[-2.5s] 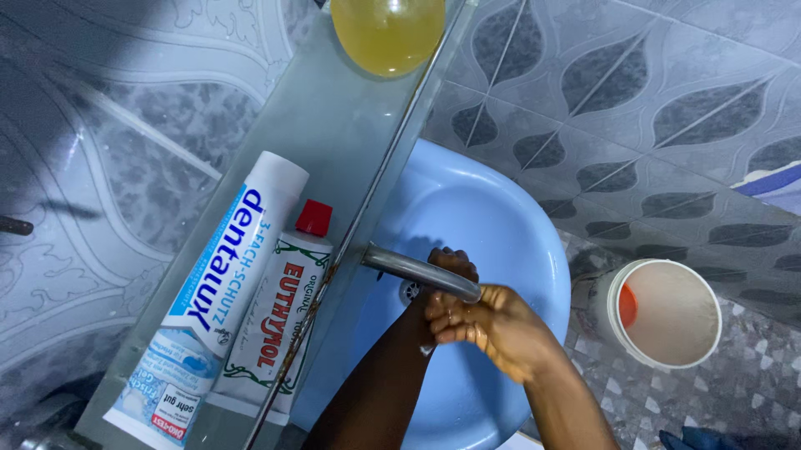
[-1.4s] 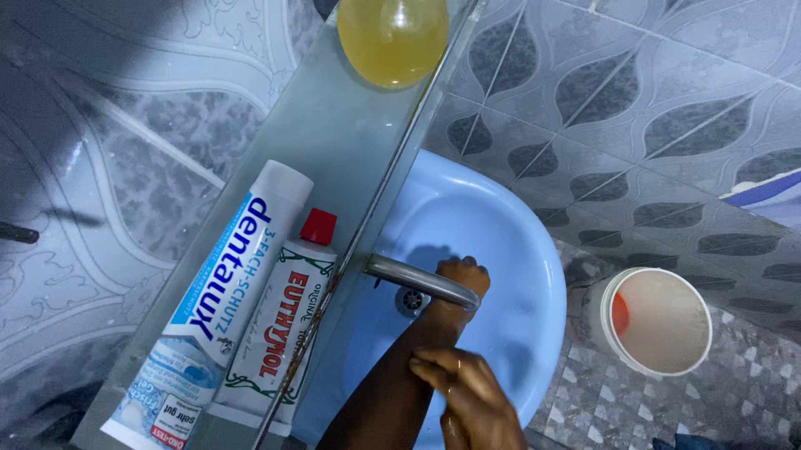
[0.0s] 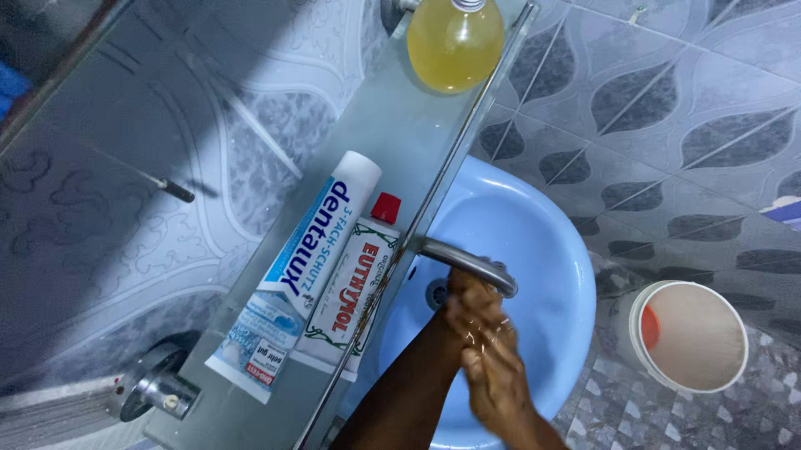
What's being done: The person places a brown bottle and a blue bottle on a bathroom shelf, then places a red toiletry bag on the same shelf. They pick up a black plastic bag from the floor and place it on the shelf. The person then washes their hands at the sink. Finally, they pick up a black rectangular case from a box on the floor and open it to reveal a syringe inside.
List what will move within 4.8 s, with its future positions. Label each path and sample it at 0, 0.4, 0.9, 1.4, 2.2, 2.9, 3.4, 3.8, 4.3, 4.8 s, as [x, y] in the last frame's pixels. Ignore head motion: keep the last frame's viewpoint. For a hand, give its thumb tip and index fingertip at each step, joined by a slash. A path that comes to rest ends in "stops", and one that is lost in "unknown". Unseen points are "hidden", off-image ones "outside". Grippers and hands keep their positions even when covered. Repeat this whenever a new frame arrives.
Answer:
left hand: [489, 295]/[488, 285] [494, 293]/[493, 284] [452, 290]/[448, 281] [414, 363]/[403, 341] outside/[366, 444] outside outside unknown
right hand: [472, 347]/[453, 316] [470, 336]/[449, 305] [446, 272]/[441, 264] [426, 232]/[411, 229] [478, 288]/[475, 285] [393, 422]/[415, 375] outside outside unknown

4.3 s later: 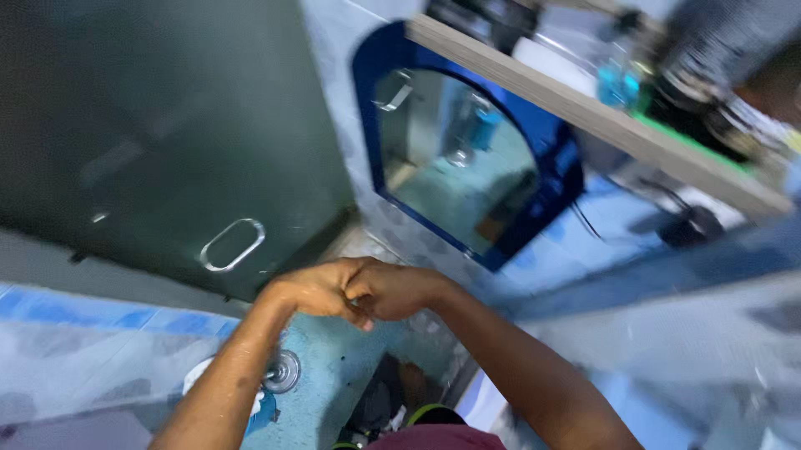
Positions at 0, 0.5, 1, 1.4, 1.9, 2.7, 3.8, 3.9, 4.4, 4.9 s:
left hand: [364, 329]/[383, 279] [300, 295]/[291, 274] [241, 301]/[220, 286] [196, 318]/[177, 308] [182, 400]/[156, 363] outside outside outside outside outside
right hand: [363, 315]/[360, 313] [300, 303]/[296, 304] [232, 317]/[229, 317] [184, 338]/[195, 338] [188, 391]/[190, 395] outside outside/[223, 408] outside/[226, 418] [288, 439]/[268, 433] [332, 416]/[331, 404]

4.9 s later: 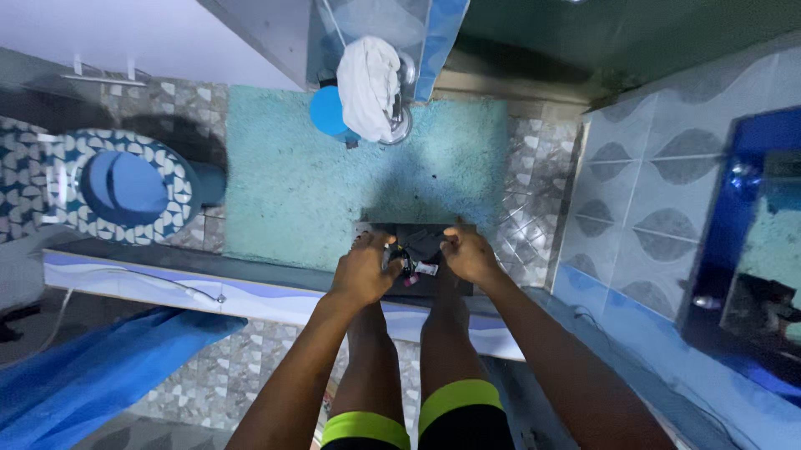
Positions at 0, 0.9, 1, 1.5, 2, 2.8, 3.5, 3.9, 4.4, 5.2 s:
slim black rectangular case: hidden hidden hidden [398, 235] [395, 217] [375, 155] [340, 139] [338, 136] [345, 129] [351, 132]
gray cloth: [423, 245] [423, 245] [423, 245] [427, 246] [410, 186] [399, 164] [397, 174] [379, 171] stops
left hand: [400, 263]/[388, 238] [399, 220]/[395, 212] [400, 224]/[395, 217] [399, 221]/[394, 216] [392, 194]/[388, 190] [353, 127]/[354, 136] [315, 122]/[318, 120] [304, 116]/[306, 115] [335, 122]/[339, 117] [336, 123]/[348, 124]
right hand: [442, 242]/[448, 230] [423, 223]/[416, 205] [418, 231]/[415, 223] [422, 246]/[412, 242] [416, 187]/[401, 181] [393, 160]/[383, 147] [388, 154]/[390, 154] [375, 163]/[379, 149] [377, 153]/[384, 148] [380, 154]/[384, 153]

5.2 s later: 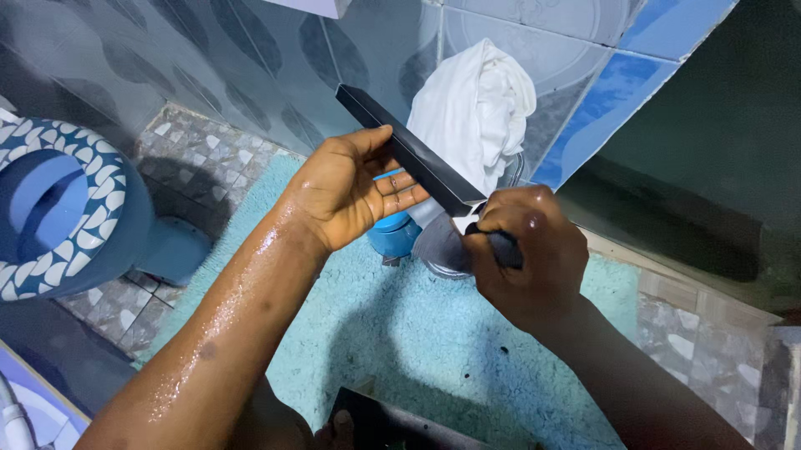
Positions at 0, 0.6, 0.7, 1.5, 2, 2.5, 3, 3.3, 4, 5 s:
slim black rectangular case: [411, 150] [429, 169] [429, 168] [419, 161] [411, 159] [403, 144] [393, 132] [372, 120] [404, 62] [349, 89]
gray cloth: [453, 247] [436, 250] [433, 251] [439, 258] [435, 256] [438, 255] [437, 252] [439, 258] [450, 276] [440, 256]
left hand: [383, 128]/[409, 145] [393, 147]/[420, 159] [394, 145]/[424, 156] [392, 148]/[420, 157] [384, 154]/[404, 158] [376, 133]/[399, 142] [362, 122]/[382, 129] [348, 106]/[367, 111] [450, 122]/[406, 69] [327, 67]/[363, 90]
right hand: [467, 228]/[485, 221] [466, 235]/[468, 243] [459, 240]/[462, 244] [456, 254]/[426, 241] [453, 234]/[423, 220] [447, 235]/[457, 213] [445, 225]/[456, 171] [445, 223]/[468, 151] [457, 216]/[436, 185] [449, 221]/[457, 171]

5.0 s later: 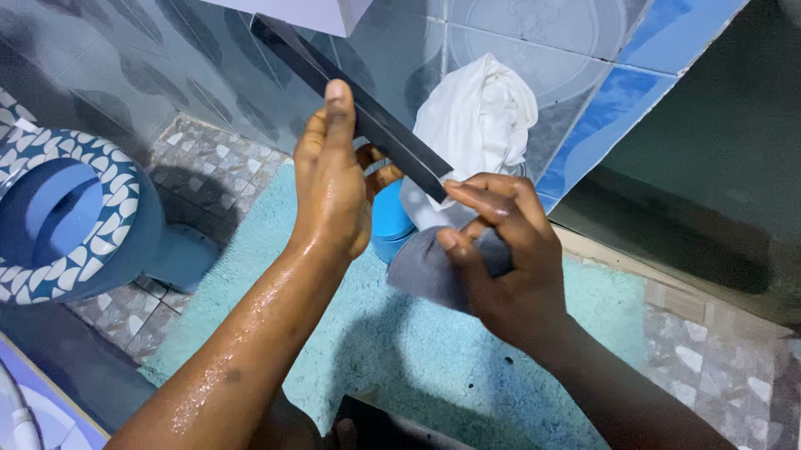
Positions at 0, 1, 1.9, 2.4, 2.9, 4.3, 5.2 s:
slim black rectangular case: [353, 108] [317, 96] [301, 82] [327, 81] [329, 76] [267, 88] [274, 113]
gray cloth: [441, 267] [443, 281] [448, 284] [447, 279] [448, 281] [451, 277] [469, 267]
plastic-wrapped toothbrush and mini toothpaste: hidden [424, 196] [459, 173] [477, 190] [480, 193] [446, 168] [456, 162]
left hand: [333, 87]/[367, 107] [283, 94]/[337, 98] [275, 93]/[326, 76] [300, 95]/[353, 83] [305, 90]/[364, 83] [331, 90]/[330, 91] [320, 101]/[333, 110]
right hand: [449, 233]/[456, 186] [468, 229]/[468, 241] [479, 191]/[473, 186] [468, 201]/[461, 202] [473, 198]/[463, 211] [475, 206]/[476, 181] [521, 184]/[509, 172]

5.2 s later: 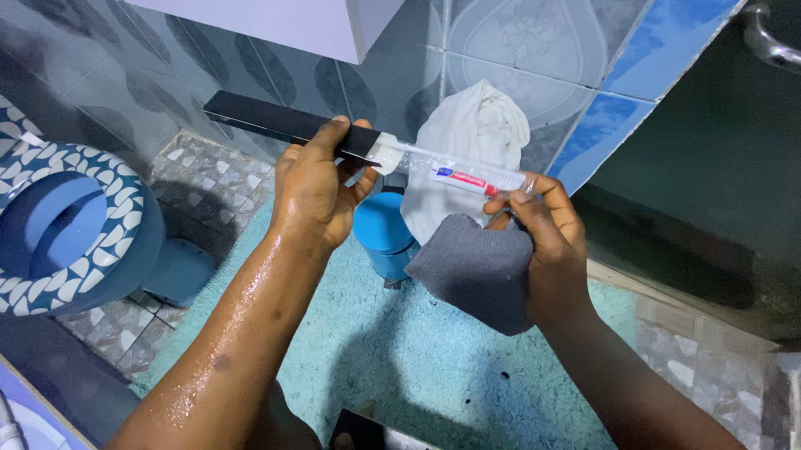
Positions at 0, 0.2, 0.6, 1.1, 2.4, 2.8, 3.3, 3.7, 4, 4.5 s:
slim black rectangular case: [295, 129] [298, 134] [297, 134] [295, 131] [270, 112] [290, 99] [333, 107] [326, 108] [379, 113] [381, 124]
gray cloth: [473, 273] [473, 273] [474, 270] [475, 264] [472, 263] [470, 265] [465, 266] [466, 264] [465, 261] [457, 284]
plastic-wrapped toothbrush and mini toothpaste: [461, 175] [459, 181] [459, 180] [455, 175] [456, 173] [462, 178] [471, 181] [464, 178] [486, 195] hidden
left hand: [338, 119]/[348, 127] [341, 124]/[352, 132] [341, 124]/[355, 135] [340, 121]/[350, 131] [295, 111]/[305, 106] [335, 116]/[337, 100] [377, 129]/[389, 117] [371, 123]/[381, 112] [422, 144]/[433, 129] [429, 145]/[436, 134]
right hand: [521, 196]/[509, 185] [510, 204]/[511, 174] [507, 200]/[504, 176] [518, 192]/[506, 174] [515, 196]/[516, 171] [506, 199]/[504, 175] [494, 206]/[520, 192] [500, 207]/[511, 191] [490, 206]/[499, 194] [467, 226]/[482, 174]

